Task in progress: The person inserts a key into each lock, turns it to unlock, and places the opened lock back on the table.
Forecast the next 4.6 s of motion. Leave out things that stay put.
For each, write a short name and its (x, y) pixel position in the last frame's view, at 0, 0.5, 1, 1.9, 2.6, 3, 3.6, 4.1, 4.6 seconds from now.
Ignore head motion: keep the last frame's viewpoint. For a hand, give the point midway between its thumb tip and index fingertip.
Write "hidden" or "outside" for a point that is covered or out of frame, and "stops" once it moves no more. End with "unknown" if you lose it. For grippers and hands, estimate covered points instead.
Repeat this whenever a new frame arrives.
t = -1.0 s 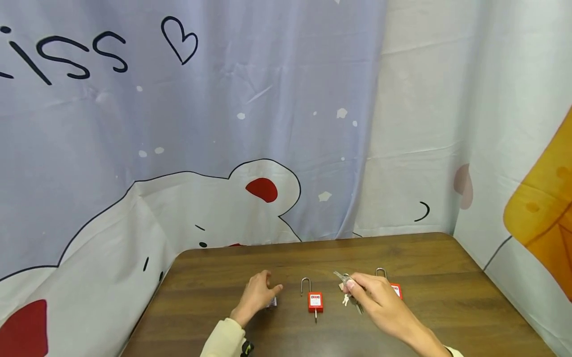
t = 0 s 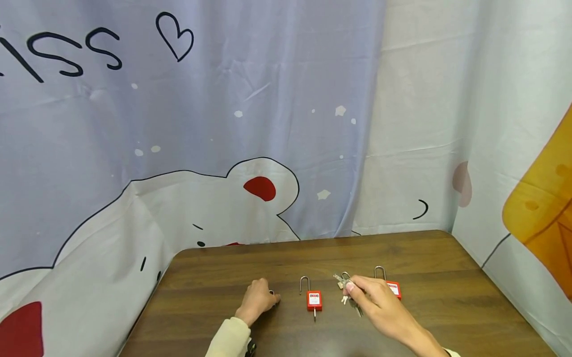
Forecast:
silver padlock: (272, 296) (271, 296) (271, 298) (269, 299) (280, 285) (291, 276) (302, 264) (305, 255) (306, 253)
bunch of silver keys: (349, 290) (349, 290) (349, 291) (351, 287) (344, 280) (341, 278) (337, 280) (332, 281) (328, 281)
left hand: (272, 293) (270, 297) (272, 295) (269, 299) (279, 284) (290, 274) (300, 260) (301, 253) (301, 248)
right hand: (342, 290) (341, 291) (343, 292) (343, 288) (337, 279) (335, 277) (331, 278) (327, 279) (322, 280)

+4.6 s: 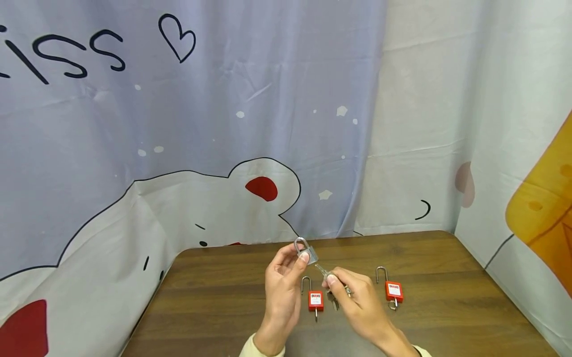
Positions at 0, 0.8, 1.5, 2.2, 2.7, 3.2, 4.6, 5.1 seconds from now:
silver padlock: (307, 253) (308, 255) (307, 256) (307, 258) (307, 258) (315, 264) (320, 271) (321, 272)
bunch of silver keys: (329, 281) (327, 282) (326, 281) (326, 282) (326, 282) (327, 283) (332, 292) (331, 295)
left hand: (302, 248) (301, 251) (302, 253) (301, 256) (301, 256) (308, 260) (319, 271) (322, 272)

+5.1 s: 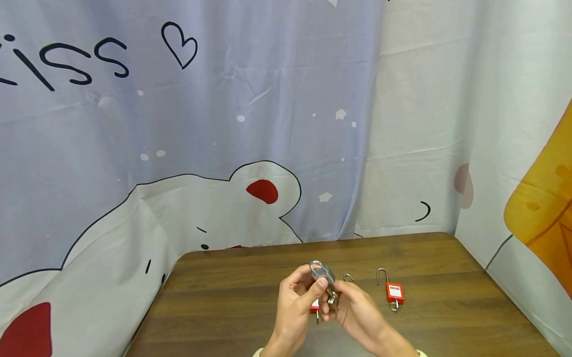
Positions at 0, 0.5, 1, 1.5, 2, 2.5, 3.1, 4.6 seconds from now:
silver padlock: (322, 273) (320, 274) (321, 276) (322, 281) (323, 284) (324, 285) (325, 288) (298, 287)
bunch of silver keys: (332, 296) (329, 293) (326, 297) (326, 303) (325, 307) (324, 308) (321, 312) (292, 305)
left hand: (322, 273) (321, 273) (322, 278) (324, 282) (325, 286) (325, 286) (325, 288) (295, 286)
right hand: (323, 284) (335, 262) (333, 259) (320, 275) (319, 278) (321, 274) (324, 271) (330, 281)

